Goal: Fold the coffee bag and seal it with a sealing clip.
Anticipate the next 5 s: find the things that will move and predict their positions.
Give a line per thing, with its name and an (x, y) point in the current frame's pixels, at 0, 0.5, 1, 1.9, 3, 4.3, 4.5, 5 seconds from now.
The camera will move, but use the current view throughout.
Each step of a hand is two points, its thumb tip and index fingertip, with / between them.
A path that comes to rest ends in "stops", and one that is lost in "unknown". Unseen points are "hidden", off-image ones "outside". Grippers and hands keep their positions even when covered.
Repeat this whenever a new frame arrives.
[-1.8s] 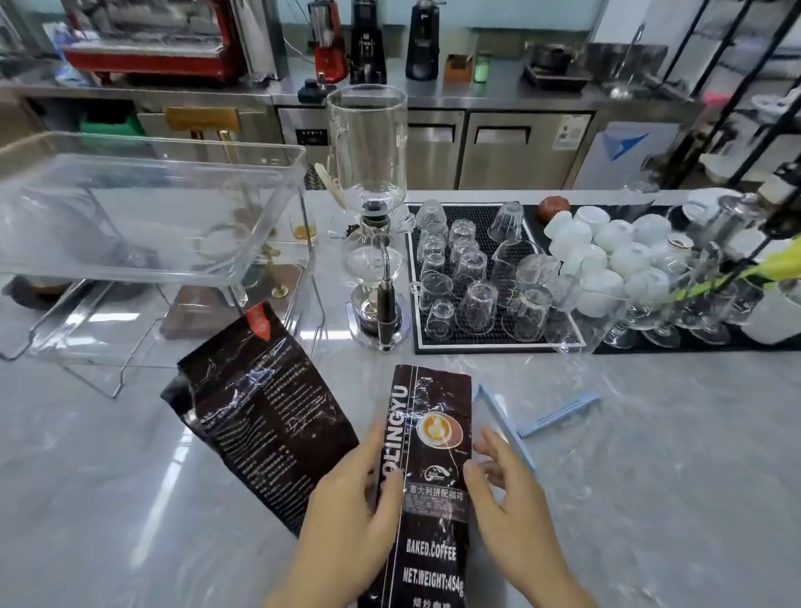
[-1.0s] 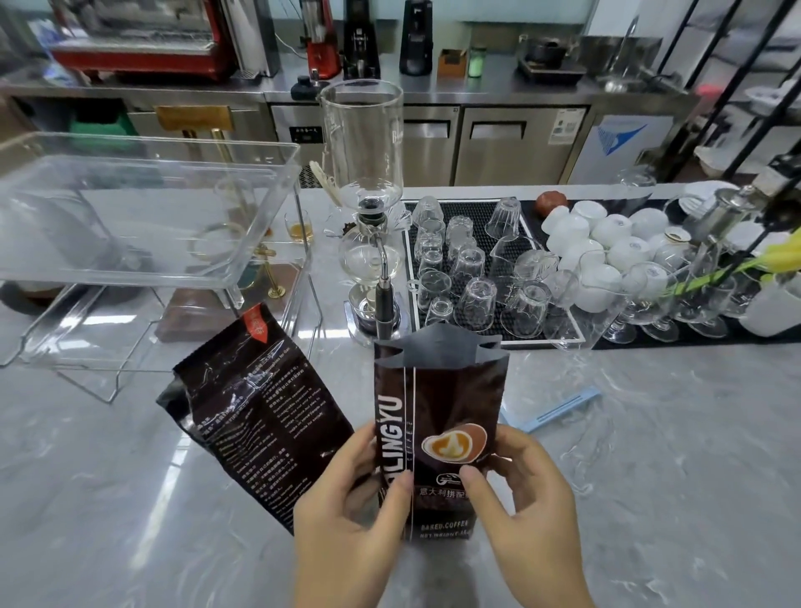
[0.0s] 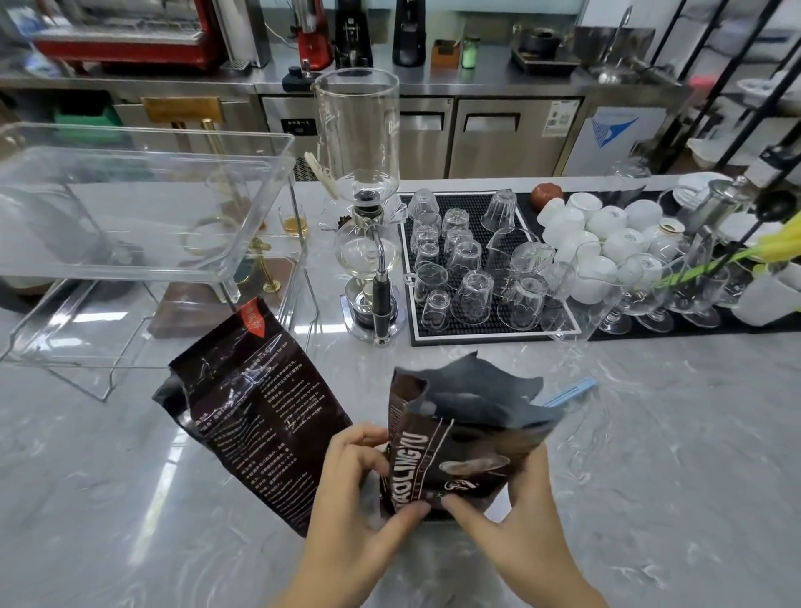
dark brown coffee bag: (456, 449) (455, 460) (450, 442) (459, 438) (457, 445) (458, 429) (460, 428) (453, 425)
left hand: (426, 501)/(390, 471) (436, 483)/(431, 444) (425, 442)/(427, 432) (450, 425)/(448, 414) (414, 384)/(438, 392) (442, 384)/(440, 423) (433, 389)/(437, 429) (441, 399)/(433, 428)
right hand: (443, 508)/(484, 434) (445, 493)/(448, 450) (444, 448)/(444, 436) (456, 426)/(449, 417) (478, 386)/(452, 401) (488, 390)/(464, 400) (492, 395)/(466, 406) (475, 395)/(452, 401)

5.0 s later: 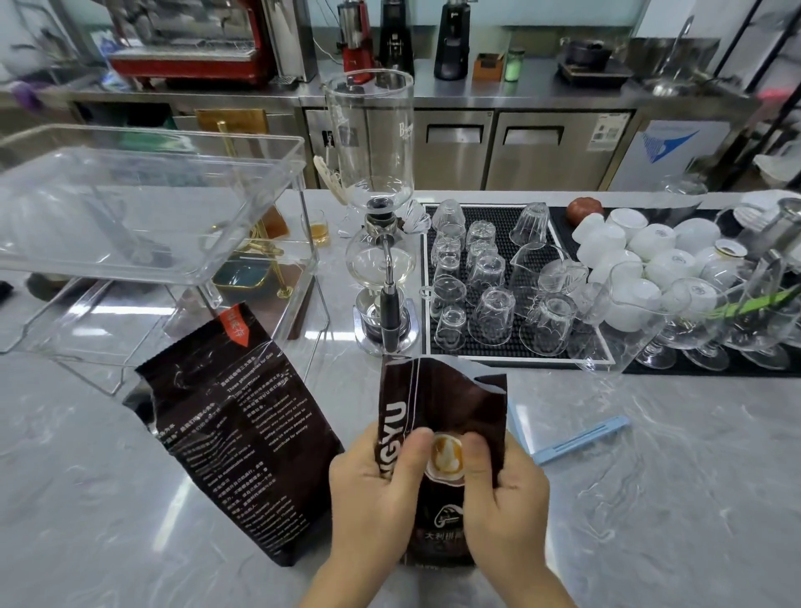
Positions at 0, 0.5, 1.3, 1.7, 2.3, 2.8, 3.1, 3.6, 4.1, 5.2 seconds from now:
dark brown coffee bag: (443, 464) (445, 479) (446, 477) (444, 479) (448, 508) (448, 514) (451, 517) (450, 512) (451, 523) (450, 529)
left hand: (432, 432)/(422, 464) (436, 431)/(438, 420) (400, 437)/(419, 427) (387, 441)/(416, 419) (389, 433)/(414, 429) (447, 466)/(429, 428) (450, 454)/(444, 451) (398, 418)/(436, 439) (467, 513)/(451, 483) (456, 504)/(441, 496)
right hand: (470, 431)/(446, 435) (478, 420)/(447, 411) (498, 434)/(476, 424) (489, 437)/(474, 420) (525, 432)/(471, 431) (450, 469)/(459, 438) (441, 458)/(451, 457) (493, 417)/(456, 449) (468, 482)/(454, 476) (459, 490)/(452, 489)

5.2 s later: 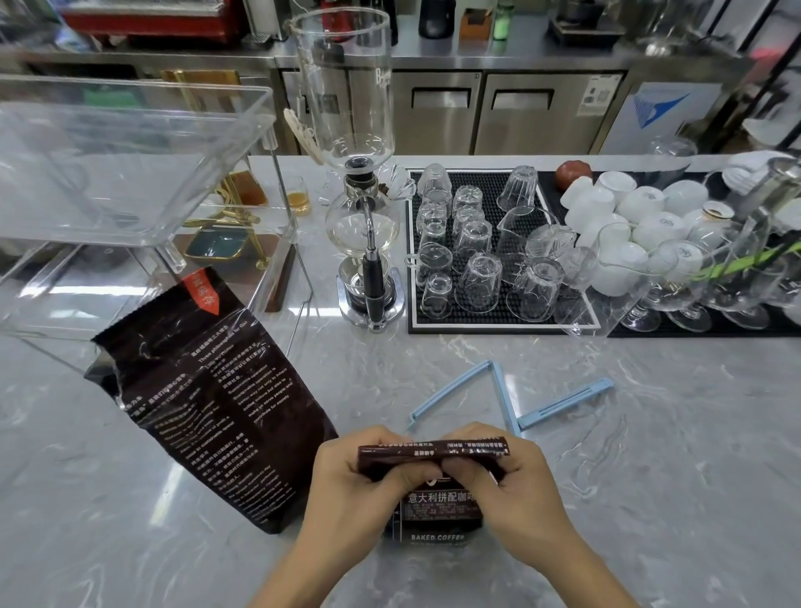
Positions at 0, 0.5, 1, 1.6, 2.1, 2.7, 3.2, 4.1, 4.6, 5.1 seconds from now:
dark brown coffee bag: (436, 491) (443, 499) (444, 495) (439, 488) (438, 492) (437, 495) (435, 494) (452, 489) (453, 491) (455, 496)
light blue sealing clip: (482, 385) (482, 385) (482, 385) (482, 385) (482, 385) (464, 417) (475, 458) hidden hidden hidden
left hand: (441, 467)/(426, 460) (447, 471)/(440, 450) (453, 464)/(446, 450) (443, 458)/(434, 450) (441, 457)/(433, 452) (440, 462)/(431, 459) (437, 460)/(432, 459) (454, 442)/(442, 438) (458, 443)/(454, 430) (463, 465)/(458, 448)
right hand: (444, 453)/(437, 453) (462, 440)/(454, 441) (471, 437)/(458, 441) (554, 372)/(541, 368) (516, 383)/(482, 374) (490, 406)/(491, 396) (513, 414)/(515, 406) (539, 441)/(531, 426) (521, 447)/(521, 408) (501, 454)/(509, 398)

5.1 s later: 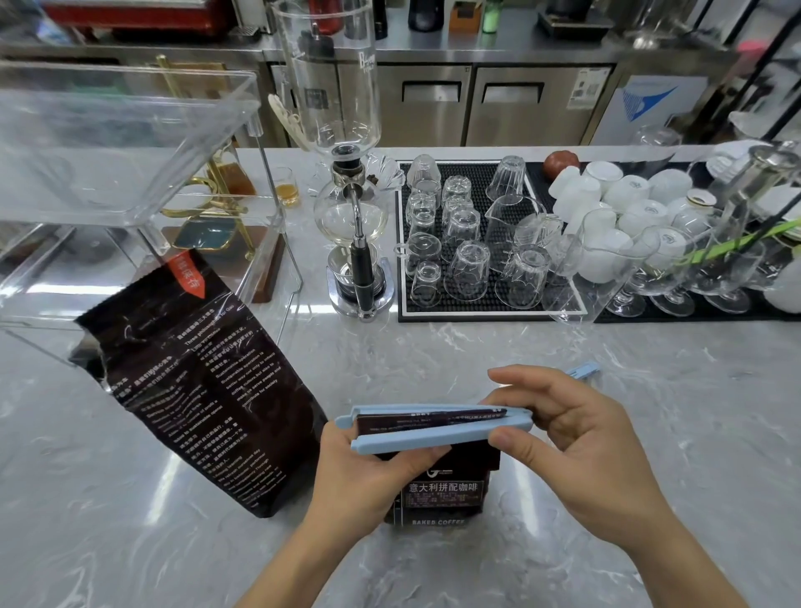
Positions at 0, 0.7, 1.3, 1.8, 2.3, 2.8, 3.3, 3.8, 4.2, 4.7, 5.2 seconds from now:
dark brown coffee bag: (441, 471) (440, 473) (437, 475) (426, 475) (424, 479) (425, 478) (423, 473) (420, 478) (422, 477) (423, 480) (431, 476)
light blue sealing clip: (436, 427) (423, 430) (419, 433) (409, 435) (403, 443) (407, 441) (406, 431) (399, 442) (408, 438) (412, 445) (422, 442)
left hand: (448, 442)/(443, 425) (450, 445)/(442, 431) (452, 457)/(439, 436) (378, 452)/(373, 403) (376, 453)/(368, 425) (370, 449)/(366, 428) (373, 432)/(362, 417) (405, 460)/(390, 426) (420, 455)/(401, 426) (420, 454)/(400, 435) (415, 474)/(396, 424)
right hand: (485, 429)/(493, 375) (466, 446)/(475, 390) (471, 449)/(478, 402) (482, 459)/(484, 419) (489, 463)/(478, 402) (482, 461)/(481, 406) (487, 453)/(481, 401) (468, 454)/(464, 400) (445, 463)/(438, 422) (449, 453)/(443, 429) (445, 473)/(450, 414)

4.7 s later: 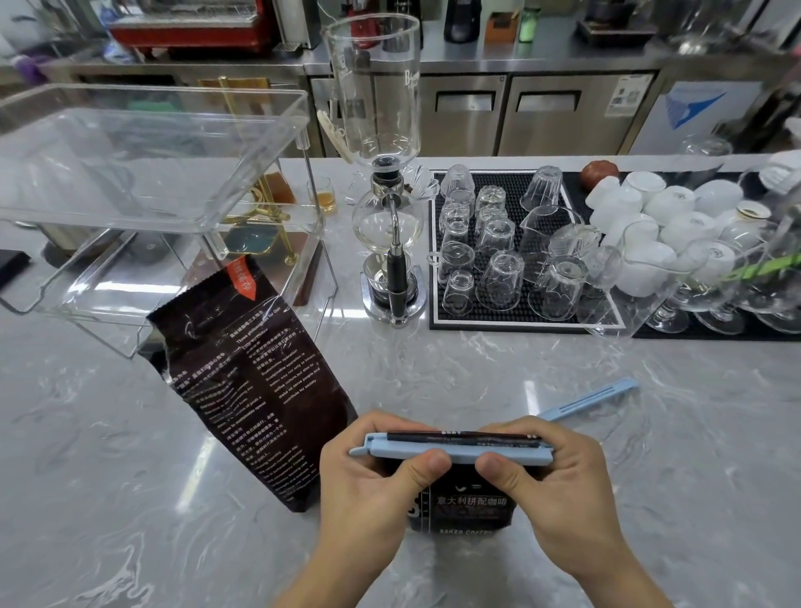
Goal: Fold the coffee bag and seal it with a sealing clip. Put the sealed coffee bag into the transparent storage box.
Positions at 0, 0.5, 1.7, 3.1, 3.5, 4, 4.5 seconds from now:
dark brown coffee bag: (458, 485) (465, 484) (463, 475) hidden outside outside outside
light blue sealing clip: (456, 449) (462, 446) (465, 435) hidden outside outside outside
left hand: (455, 460)/(435, 441) (449, 480)/(430, 429) (407, 516)/(403, 502) unknown
right hand: (487, 460)/(478, 437) (479, 481)/(484, 423) (465, 542)/(482, 498) unknown

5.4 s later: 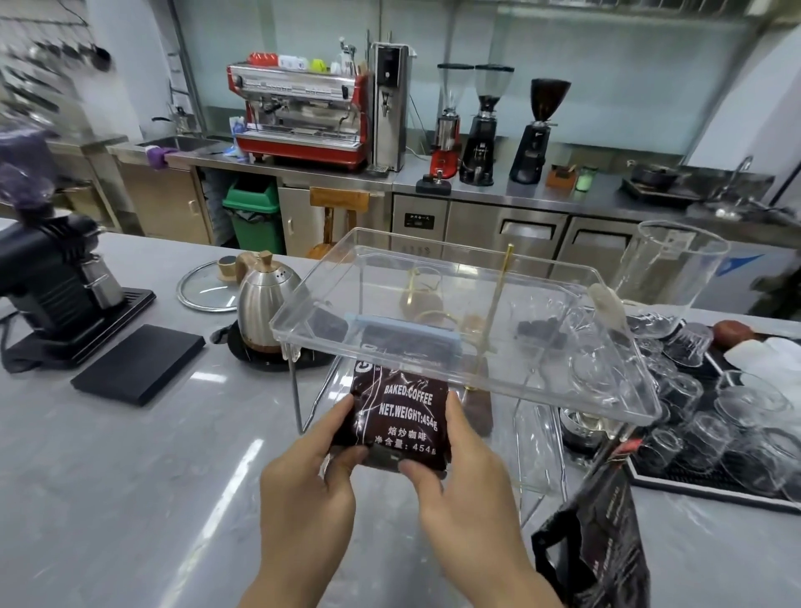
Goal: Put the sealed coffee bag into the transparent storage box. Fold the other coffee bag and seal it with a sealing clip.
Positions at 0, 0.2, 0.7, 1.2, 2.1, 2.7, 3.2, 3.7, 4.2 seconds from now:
dark brown coffee bag: (398, 396) (399, 386) (399, 385) (395, 385) (391, 379) (394, 389) stops
dark brown coffee bag with red tag: (598, 539) (598, 539) (598, 539) (598, 539) (598, 539) (598, 539) (598, 539) (583, 563) (662, 599)
left hand: (354, 454)/(356, 396) (349, 439)/(355, 381) (341, 427)/(365, 372) (347, 444)/(379, 385) (376, 472)/(394, 419) (491, 595)/(510, 585) outside outside outside
right hand: (397, 464)/(433, 381) (398, 447)/(421, 381) (392, 423)/(401, 368) (405, 428)/(413, 364) (414, 464)/(424, 390) outside/(548, 601) (684, 572)/(677, 546) outside/(653, 592) outside

